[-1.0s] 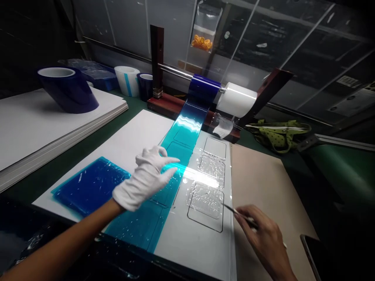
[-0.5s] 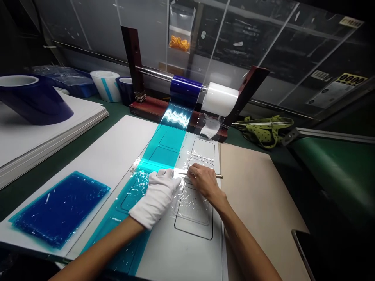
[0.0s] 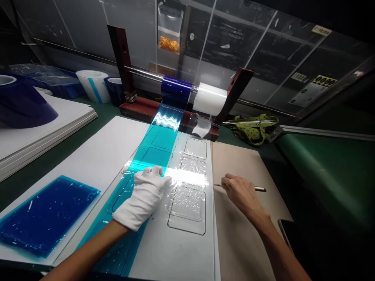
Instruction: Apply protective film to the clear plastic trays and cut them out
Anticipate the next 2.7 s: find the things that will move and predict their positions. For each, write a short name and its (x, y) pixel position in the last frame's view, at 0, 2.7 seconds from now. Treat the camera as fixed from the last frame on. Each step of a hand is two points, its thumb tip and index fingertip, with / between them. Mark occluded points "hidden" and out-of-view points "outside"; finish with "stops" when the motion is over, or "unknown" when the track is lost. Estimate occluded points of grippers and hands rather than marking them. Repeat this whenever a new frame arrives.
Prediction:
left hand: (165, 177)/(166, 180) (100, 182)/(95, 180)

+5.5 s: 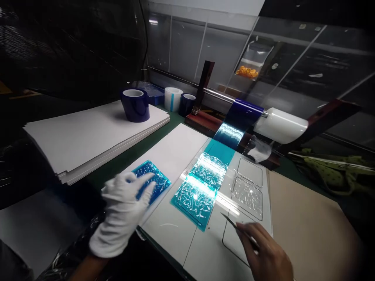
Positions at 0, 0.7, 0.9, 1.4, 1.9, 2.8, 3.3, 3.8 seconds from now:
metal craft knife: hidden (211, 179) (225, 188) (255, 229) (232, 218) hidden hidden (267, 249)
tray covered in wrinkled blue film: (193, 200) (193, 200) (193, 200) (193, 200) (199, 198) (148, 191) (142, 187) (151, 189)
left hand: (153, 181)/(147, 173) (190, 178)/(188, 178) (190, 178)/(187, 178) (198, 193)/(191, 172) (182, 204)/(192, 181) (144, 174)/(142, 170) (141, 168)/(140, 166) (163, 169)/(155, 153)

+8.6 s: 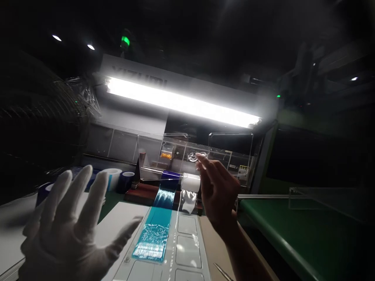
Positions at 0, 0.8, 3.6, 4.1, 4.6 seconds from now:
clear plastic tray: (161, 160) (187, 220) outside hidden hidden
clear plastic tray: (231, 156) (249, 222) outside hidden hidden
clear plastic sprue with tab: (196, 160) (221, 225) hidden hidden hidden
left hand: (134, 211)/(103, 177) (190, 260)/(177, 198) outside/(166, 236) outside/(172, 245) outside/(176, 256)
right hand: (199, 165)/(194, 159) (227, 236)/(222, 225) outside/(209, 245) outside/(211, 237) outside/(210, 243)

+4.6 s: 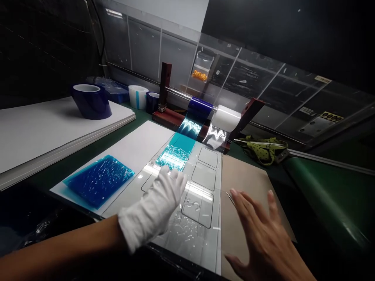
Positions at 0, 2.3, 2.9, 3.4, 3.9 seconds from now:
metal craft knife: (231, 200) hidden (231, 272) (246, 277) (271, 256)
clear plastic tray: hidden (192, 258) (202, 259) (219, 266) (221, 258)
left hand: (168, 216)/(189, 180) (204, 259)/(202, 225) outside/(210, 225) outside/(228, 229) outside/(221, 213)

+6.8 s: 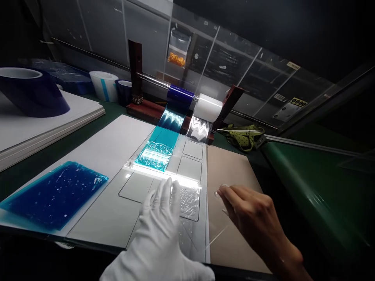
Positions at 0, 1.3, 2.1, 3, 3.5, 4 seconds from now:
metal craft knife: (242, 225) (242, 225) (242, 225) (242, 225) (242, 225) (234, 217)
clear plastic tray: hidden (184, 245) (184, 240) hidden hidden (193, 256)
clear plastic sprue with tab: (219, 211) (208, 242) (208, 234) hidden hidden hidden
left hand: (208, 275)/(175, 183) (187, 227)/(170, 199) (192, 264)/(173, 201) unknown
right hand: (226, 192)/(226, 205) (200, 219)/(194, 245) (200, 216)/(196, 236) unknown

